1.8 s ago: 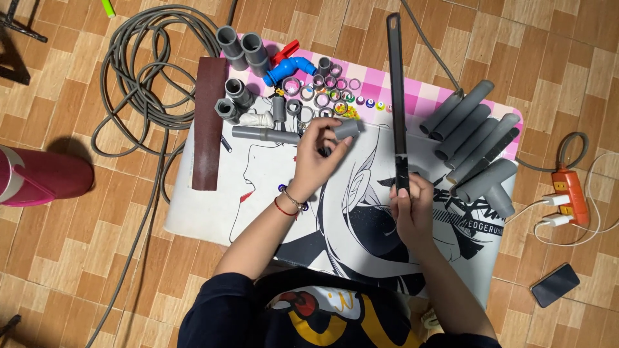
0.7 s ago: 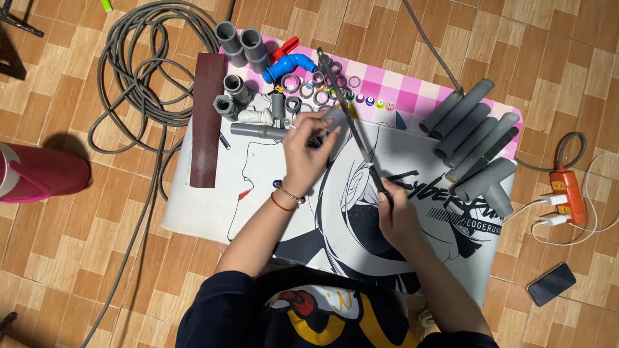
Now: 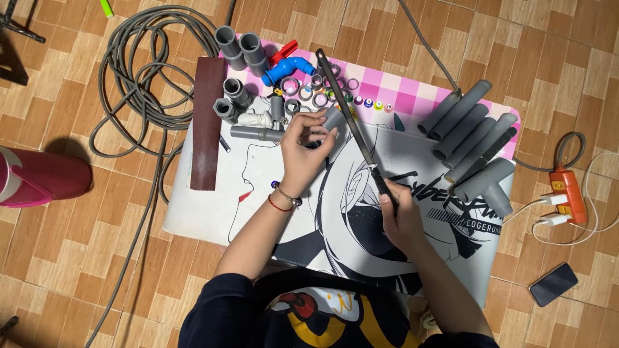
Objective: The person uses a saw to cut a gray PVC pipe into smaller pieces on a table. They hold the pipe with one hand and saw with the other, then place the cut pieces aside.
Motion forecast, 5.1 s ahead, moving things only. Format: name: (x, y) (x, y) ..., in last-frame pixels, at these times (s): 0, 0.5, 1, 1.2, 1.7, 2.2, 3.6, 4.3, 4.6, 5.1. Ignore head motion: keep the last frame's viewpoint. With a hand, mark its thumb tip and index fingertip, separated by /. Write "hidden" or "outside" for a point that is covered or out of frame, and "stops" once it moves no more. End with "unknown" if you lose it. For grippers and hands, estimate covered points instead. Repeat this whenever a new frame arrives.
black-handled hand saw: (356, 131) (367, 122) (356, 139) (354, 139) (356, 140) (357, 139) (371, 139) (344, 147) (342, 148) (347, 144)
short gray PVC pipe piece: (332, 119) (330, 118) (330, 123) (332, 124) (328, 120) (331, 122) (336, 117) (277, 85) (276, 85) (289, 88)
left hand: (334, 128)/(323, 122) (334, 128)/(322, 114) (339, 131)/(323, 123) (340, 130)/(324, 125) (337, 128)/(323, 127) (338, 128)/(323, 122) (328, 125)/(325, 117) (274, 101)/(272, 92) (274, 103)/(270, 92) (291, 108)/(287, 97)

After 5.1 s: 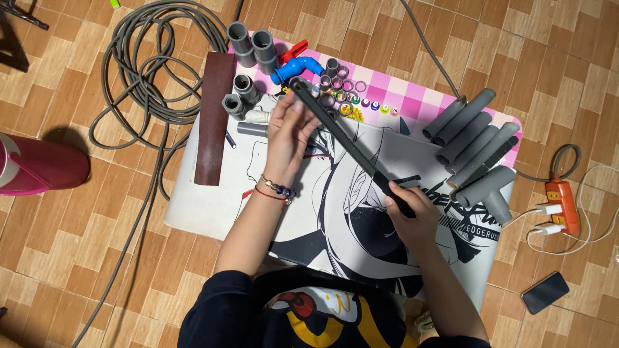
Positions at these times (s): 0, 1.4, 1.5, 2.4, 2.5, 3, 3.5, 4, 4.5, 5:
black-handled hand saw: (352, 147) (365, 138) (366, 137) (371, 129) (380, 125) (377, 128) (370, 133) (369, 135) stops
short gray PVC pipe piece: (297, 88) (349, 129) (353, 131) (354, 132) (355, 132) (351, 133) (350, 131) (349, 127) (345, 122) (340, 118)
left hand: (298, 108)/(294, 97) (348, 134)/(346, 123) (348, 134)/(347, 125) (352, 135)/(348, 127) (351, 133)/(349, 128) (348, 135)/(345, 128) (349, 135)/(344, 123) (353, 136)/(346, 121) (348, 133)/(344, 118) (342, 128)/(336, 115)
right hand: (388, 195)/(388, 182) (400, 195)/(393, 179) (400, 195)/(393, 178) (405, 192)/(388, 185) (408, 190)/(389, 191) (406, 195)/(393, 190) (403, 194)/(390, 184) (401, 194)/(389, 182) (393, 196)/(390, 178) (390, 197)/(387, 177)

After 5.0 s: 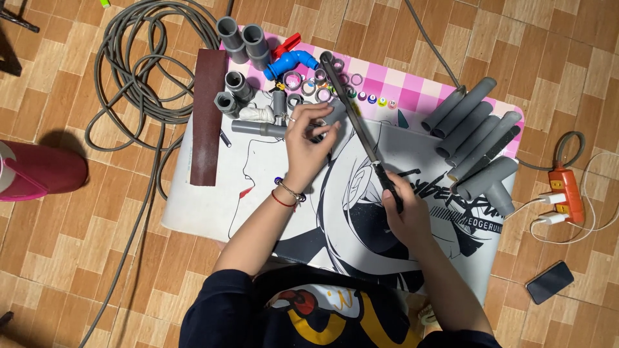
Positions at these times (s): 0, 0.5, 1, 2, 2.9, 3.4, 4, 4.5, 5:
short gray PVC pipe piece: (336, 112) (342, 115) (348, 121) (350, 122) (355, 125) stops
left hand: (338, 122)/(331, 109) (339, 123)/(333, 106) (348, 133)/(341, 108) (353, 134)/(345, 108) (354, 136)/(350, 112) stops

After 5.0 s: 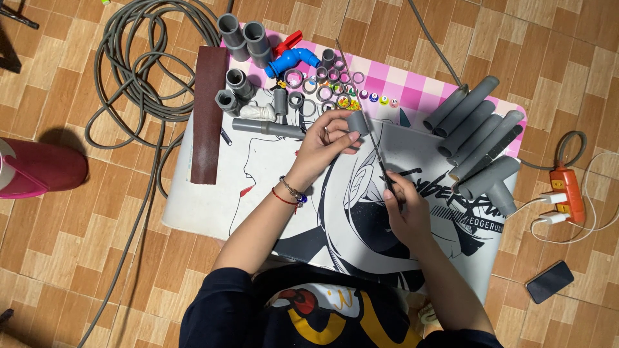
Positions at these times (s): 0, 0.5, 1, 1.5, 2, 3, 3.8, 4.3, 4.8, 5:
right hand: (391, 192)/(388, 172) (391, 192)/(388, 172) (391, 193)/(388, 173) (390, 192)/(387, 173) (390, 192)/(386, 173) (389, 189)/(386, 170) (383, 189)/(381, 171) (388, 182)/(389, 165) stops

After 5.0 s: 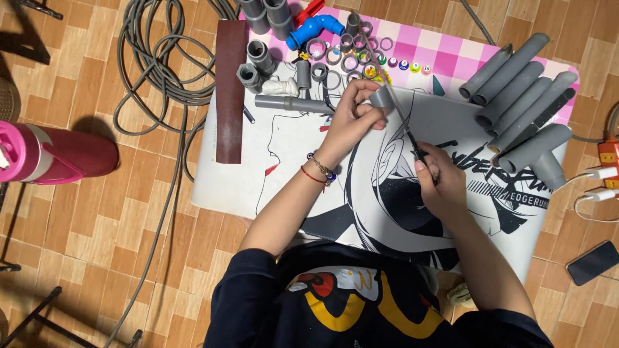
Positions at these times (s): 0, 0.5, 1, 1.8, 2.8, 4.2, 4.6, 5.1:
black-handled hand saw: (395, 103) (397, 107) (396, 107) (397, 100) (443, 102) (461, 106) stops
short gray PVC pipe piece: (382, 101) (382, 101) (382, 101) (381, 100) (365, 101) (366, 110) stops
left hand: (384, 111)/(378, 88) (384, 111)/(378, 90) (382, 112)/(378, 89) (383, 112)/(381, 87) (376, 92)/(382, 83) (386, 99)/(379, 106) stops
right hand: (420, 161)/(419, 147) (421, 163)/(419, 147) (422, 163)/(420, 147) (422, 164)/(420, 148) (444, 154)/(453, 134) (447, 154)/(472, 131) stops

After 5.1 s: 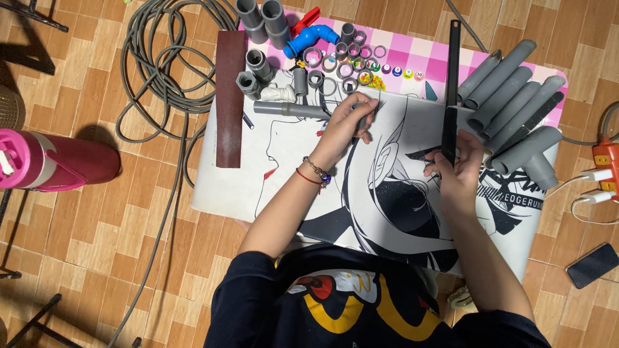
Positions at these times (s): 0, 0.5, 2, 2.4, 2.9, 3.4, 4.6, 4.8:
left hand: (375, 100)/(373, 109) (373, 103)/(372, 109) (373, 114)/(374, 112) (370, 118)/(373, 113) (370, 117)/(374, 112) (366, 102)/(373, 108) (371, 102)/(376, 109) (353, 86)/(374, 107)

